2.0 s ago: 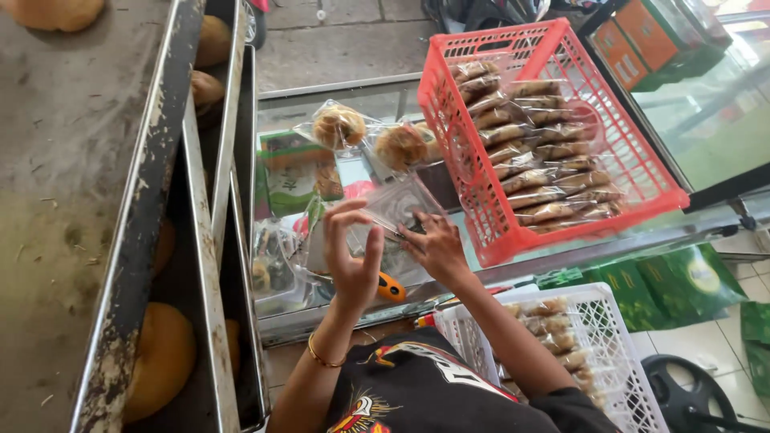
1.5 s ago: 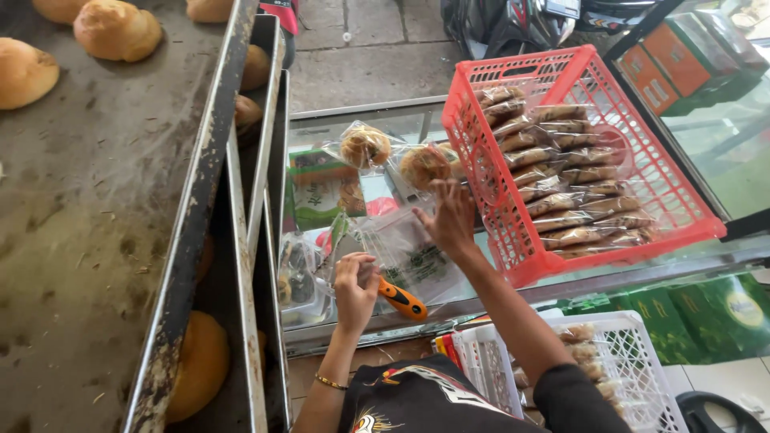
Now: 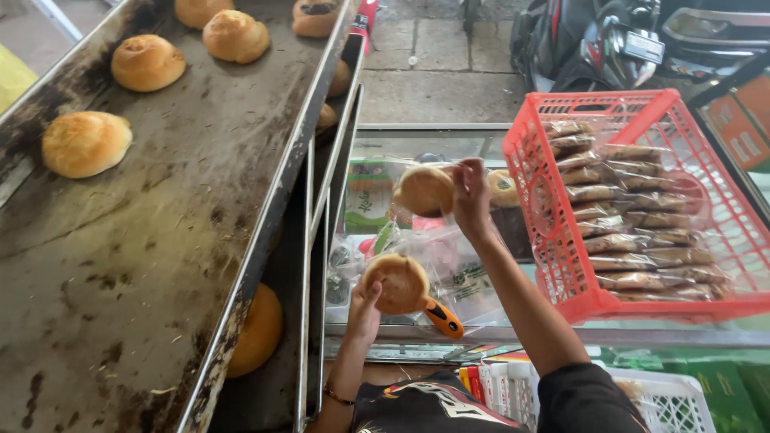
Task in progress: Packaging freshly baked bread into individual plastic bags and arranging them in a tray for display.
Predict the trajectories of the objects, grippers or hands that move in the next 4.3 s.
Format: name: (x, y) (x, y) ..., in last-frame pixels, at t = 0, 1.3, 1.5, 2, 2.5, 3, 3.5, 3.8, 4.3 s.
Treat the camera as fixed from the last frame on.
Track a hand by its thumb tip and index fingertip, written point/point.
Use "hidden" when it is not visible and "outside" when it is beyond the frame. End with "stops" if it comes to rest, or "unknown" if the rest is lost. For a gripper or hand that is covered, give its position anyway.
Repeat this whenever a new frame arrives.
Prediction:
wrapped round bun: (425, 191) outside outside outside outside (709, 402) (692, 419) (693, 398) (689, 395)
wrapped round bun: (395, 284) (520, 404) (527, 414) outside outside (556, 431) (559, 429) (561, 430) (570, 431)
left hand: (375, 286)/(383, 269) (511, 360)/(536, 377) (526, 380)/(544, 392) (581, 425)/(580, 419) outside/(584, 421) outside/(551, 412) (552, 432)/(548, 419) (553, 429)/(542, 414) (560, 430)/(550, 418)
right hand: (452, 169)/(455, 168) outside/(640, 427) outside/(605, 432) outside outside (686, 410)/(714, 404) outside/(689, 418) (665, 407)/(690, 394) (664, 406)/(679, 395)

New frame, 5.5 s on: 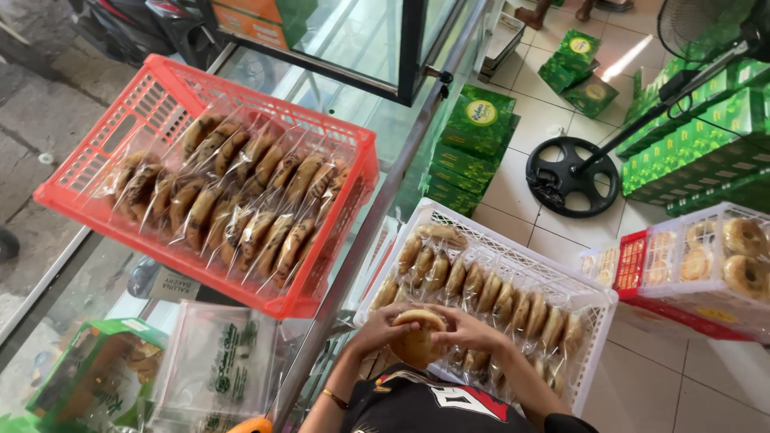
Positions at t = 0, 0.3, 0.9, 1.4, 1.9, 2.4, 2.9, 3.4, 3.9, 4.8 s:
wrapped round bun: (442, 235) (442, 235) (442, 235) (442, 235) (442, 235) (442, 235) (442, 235) (442, 235) (470, 212) (464, 204)
wrapped round bun: (419, 336) (477, 290) (529, 224) (520, 232) (535, 223) (526, 223) (521, 231) (523, 233) (522, 235) (546, 243)
left hand: (418, 328)/(422, 313) (443, 251)/(440, 244) (478, 252)/(479, 233) (500, 272)/(490, 234) (508, 254)/(504, 234) (520, 282)/(522, 248) (510, 280)/(519, 255) (509, 269)/(516, 244) (467, 218)/(467, 212) (455, 204)/(448, 198)
right hand: (432, 330)/(420, 309) (488, 298)/(487, 274) (532, 241)/(549, 215) (527, 249)/(527, 224) (539, 238)/(550, 219) (536, 236)/(550, 216) (525, 243)/(523, 218) (526, 242)/(519, 224) (530, 243)/(530, 232) (564, 243)/(572, 231)

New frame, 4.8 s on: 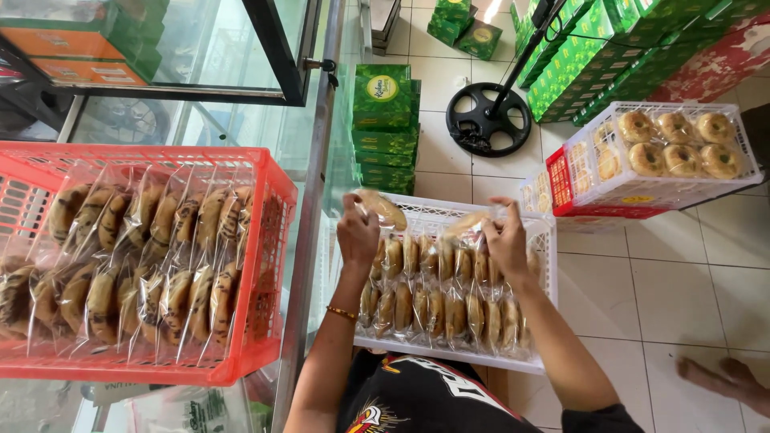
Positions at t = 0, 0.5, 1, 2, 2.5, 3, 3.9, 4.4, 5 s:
wrapped round bun: (381, 208) (387, 216) (390, 215) (382, 226) stops
wrapped round bun: (467, 224) (452, 228) (464, 214) (442, 218) (441, 221) (441, 227) (436, 242) stops
left hand: (373, 209)/(366, 204) (381, 230)/(380, 216) (392, 223)/(394, 201) (440, 261)/(436, 231) (433, 261)/(427, 241) (402, 282)/(396, 268) (384, 325)/(378, 293) (403, 341)/(386, 319) (411, 348)/(398, 324)
right hand: (481, 220)/(486, 207) (454, 242)/(461, 212) (464, 223)/(485, 208) (434, 223)/(448, 206) (444, 230)/(448, 212) (424, 247)/(429, 223) (398, 284)/(397, 255) (425, 316)/(430, 277) (426, 325)/(435, 281)

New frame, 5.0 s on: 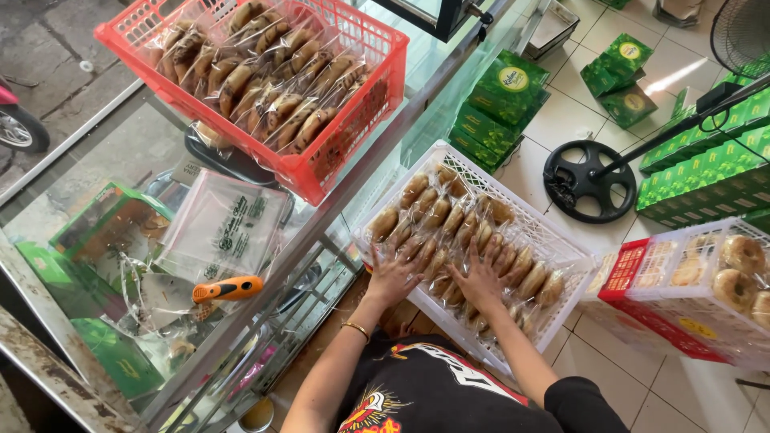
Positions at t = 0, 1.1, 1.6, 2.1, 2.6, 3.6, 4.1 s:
left hand: (424, 276)/(424, 255) (346, 334)/(334, 312) (288, 349)/(282, 332) (235, 367)/(228, 348) (193, 337)/(186, 322) (185, 238)/(153, 239) (180, 236)/(168, 231)
right hand: (448, 266)/(474, 236) (420, 292)/(426, 255) (247, 281)/(221, 256) (78, 311)/(45, 286) (230, 235)/(223, 218) (221, 241)/(210, 210) (186, 227)/(186, 220)

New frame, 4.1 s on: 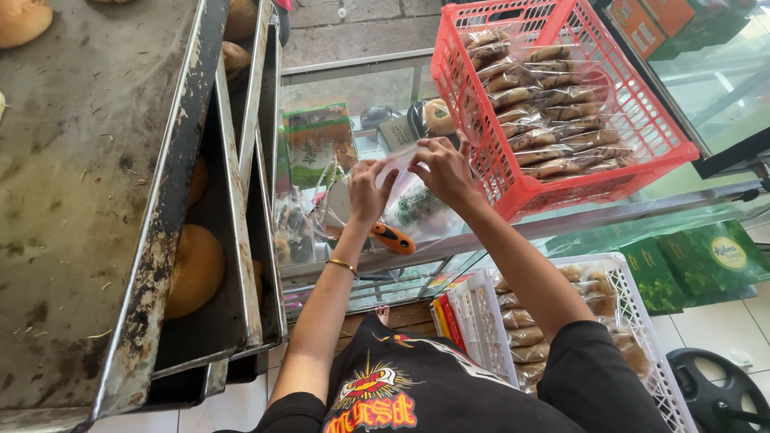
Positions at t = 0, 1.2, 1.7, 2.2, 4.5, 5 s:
clear plastic bag: (417, 192) (425, 209) (446, 216) (389, 234) (384, 280) (386, 254)
left hand: (400, 172)/(394, 161) (413, 189)/(412, 188) (427, 245)/(436, 232) (375, 255)/(375, 232) (390, 365)/(390, 331) (380, 304)/(367, 266)
right hand: (411, 169)/(414, 164) (444, 184)/(433, 186) (479, 219)/(470, 198) (434, 257)/(410, 228) outside outside

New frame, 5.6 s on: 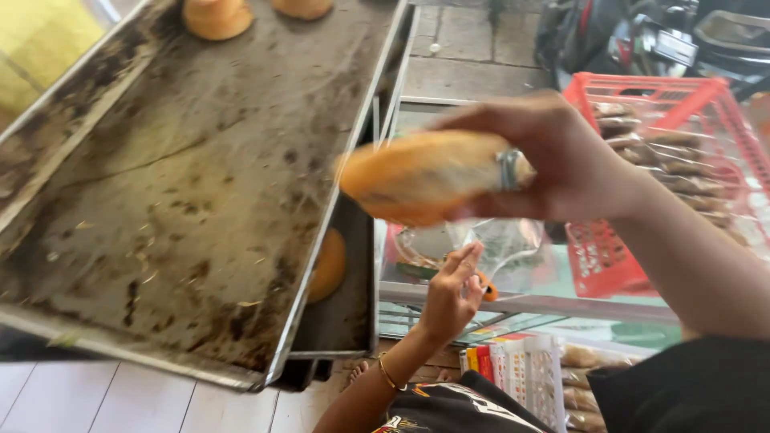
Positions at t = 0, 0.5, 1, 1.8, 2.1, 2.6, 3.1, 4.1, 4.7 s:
golden round bun: (427, 177) (552, 272) (521, 264) (503, 256) (516, 274) (512, 288) (484, 304) (471, 304) (476, 310)
clear plastic bag: (499, 247) (523, 280) (512, 271) (509, 267) (516, 279) (514, 286) (485, 300) (474, 300) (479, 307)
left hand: (473, 277)/(479, 244) (498, 277)/(514, 250) (496, 274)/(510, 244) (512, 282)/(530, 251) (504, 279)/(526, 273) (455, 252)/(457, 225) (442, 284)/(460, 260) (435, 265)/(454, 259) (448, 266)/(464, 264)
right hand: (457, 221)/(425, 136) (563, 295)/(542, 258) (533, 293)/(526, 258) (516, 261)/(516, 213) (530, 273)/(513, 228) (540, 281)/(535, 264) (510, 303)/(511, 291) (515, 303)/(511, 299) (538, 290)/(541, 265)

